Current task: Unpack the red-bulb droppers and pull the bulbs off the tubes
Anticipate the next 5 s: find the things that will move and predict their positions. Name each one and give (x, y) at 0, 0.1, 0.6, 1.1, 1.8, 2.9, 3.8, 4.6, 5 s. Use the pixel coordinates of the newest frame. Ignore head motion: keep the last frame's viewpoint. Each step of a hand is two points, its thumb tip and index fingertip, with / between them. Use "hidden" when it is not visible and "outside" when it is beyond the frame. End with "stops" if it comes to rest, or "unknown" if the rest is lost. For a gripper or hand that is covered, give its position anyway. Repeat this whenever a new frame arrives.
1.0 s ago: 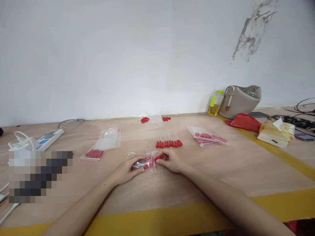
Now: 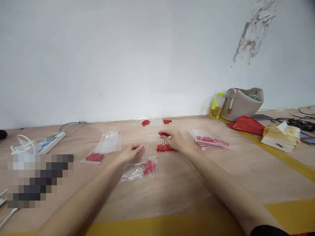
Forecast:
bunch of red-bulb droppers: (160, 134) (153, 140) (154, 146) (154, 146) (154, 146) (154, 146) hidden hidden hidden
bunch of red-bulb droppers: (145, 169) (145, 169) (145, 169) (145, 169) (152, 169) (169, 165) (153, 150) (149, 146) (150, 146)
left hand: (147, 147)/(144, 154) (150, 142)/(146, 149) (157, 144)/(153, 145) (147, 155)/(148, 153) (143, 173)/(149, 161) (144, 178)/(150, 164) (155, 143)/(156, 145) (154, 142)/(150, 144) (153, 138)/(148, 144)
right hand: (162, 136)/(159, 133) (155, 140)/(150, 139) (162, 147)/(158, 147) (160, 166)/(158, 167) (154, 177)/(153, 171) (174, 168)/(170, 165) (165, 164)/(163, 157) (171, 159)/(170, 160) (171, 161)/(169, 161)

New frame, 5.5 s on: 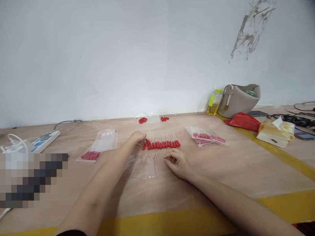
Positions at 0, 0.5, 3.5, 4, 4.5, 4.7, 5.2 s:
clear zip bag: (91, 153) (91, 153) (104, 165) (167, 167) (168, 162) (168, 163) (169, 172)
left hand: (147, 137)/(145, 139) (145, 141)/(143, 142) (100, 163)/(99, 156) (164, 157)/(162, 154) unknown
right hand: (166, 160)/(164, 161) (166, 161)/(164, 162) (162, 167)/(158, 160) (167, 157)/(165, 152) (169, 153)/(167, 149) (165, 156)/(159, 155) (155, 161)/(150, 165)

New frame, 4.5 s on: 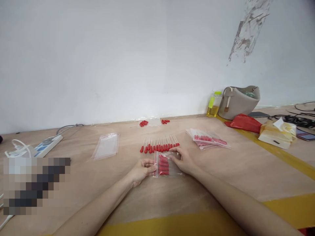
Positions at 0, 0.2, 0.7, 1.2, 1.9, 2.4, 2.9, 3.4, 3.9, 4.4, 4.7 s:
clear zip bag: (170, 165) (170, 166) (171, 175) (168, 181) (166, 174) (166, 168) stops
bunch of red-bulb droppers: hidden hidden hidden hidden hidden hidden (161, 167) (158, 167) (126, 157) (130, 145) (136, 147)
right hand: (171, 156)/(169, 152) (167, 159)/(161, 158) (157, 164)/(152, 168) (158, 162)/(154, 166) (176, 184)/(175, 173) (174, 172)/(175, 170) (176, 176)/(174, 170) stops

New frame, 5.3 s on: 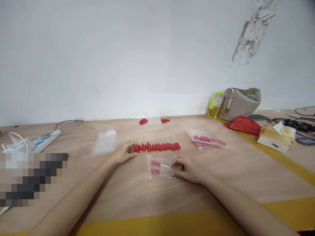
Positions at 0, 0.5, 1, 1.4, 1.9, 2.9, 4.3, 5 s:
clear zip bag: (162, 167) (163, 167) (163, 166) (162, 167) (163, 167) (161, 166) (159, 170) (152, 188)
bunch of red-bulb droppers: (160, 168) (160, 168) (160, 166) (158, 170) (155, 172) (146, 144) stops
left hand: (139, 154)/(140, 145) (141, 152)/(139, 144) (150, 169)/(152, 167) (155, 174)/(159, 169) (152, 174)/(152, 174) (142, 144)/(148, 142) (149, 186)/(158, 170) (156, 180)/(156, 163)
right hand: (173, 174)/(173, 169) (174, 173)/(173, 168) (174, 170)/(174, 169) (173, 171)/(174, 171) (174, 171)/(173, 170) (174, 171)/(173, 169) (171, 178)/(163, 163) (171, 177)/(165, 163)

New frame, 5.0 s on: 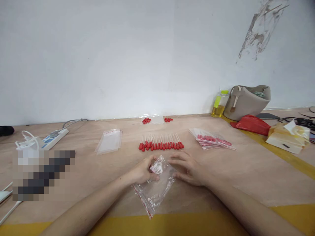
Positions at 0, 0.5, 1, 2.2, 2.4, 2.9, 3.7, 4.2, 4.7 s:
clear zip bag: (155, 187) (100, 146) (98, 149) stops
clear zip bag: (211, 137) (207, 137) (206, 132) (155, 171) (153, 176) (154, 178) (151, 178) stops
left hand: (159, 179)/(159, 162) (101, 141)/(90, 133) (118, 148)/(118, 142) (149, 181)/(159, 169) (157, 167)/(165, 161) (165, 168)/(169, 167) (165, 168)/(169, 170) stops
right hand: (174, 176)/(168, 162) (201, 142)/(204, 137) (223, 131)/(220, 130) (166, 172)/(164, 167) (164, 171)/(166, 164) (164, 171)/(167, 161) (169, 174)/(167, 161) (171, 172)/(169, 176) (170, 170)/(170, 176)

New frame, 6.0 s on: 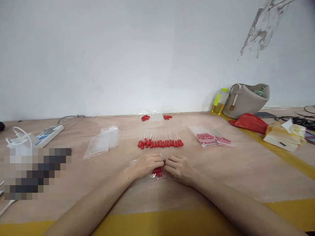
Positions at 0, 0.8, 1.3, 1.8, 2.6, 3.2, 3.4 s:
clear zip bag: (148, 172) (152, 166) (155, 165) stops
bunch of red-bulb droppers: hidden hidden (157, 161) (158, 162) (183, 128) (158, 136) (157, 139)
left hand: (163, 165)/(161, 169) (156, 160)/(159, 155) (150, 168)/(154, 155) (150, 167)/(152, 156) stops
right hand: (167, 166)/(167, 170) (166, 159)/(163, 161) (163, 172)/(164, 163) (162, 163)/(160, 163) (190, 130)/(190, 129) (155, 139)/(154, 136) (152, 142)/(153, 137)

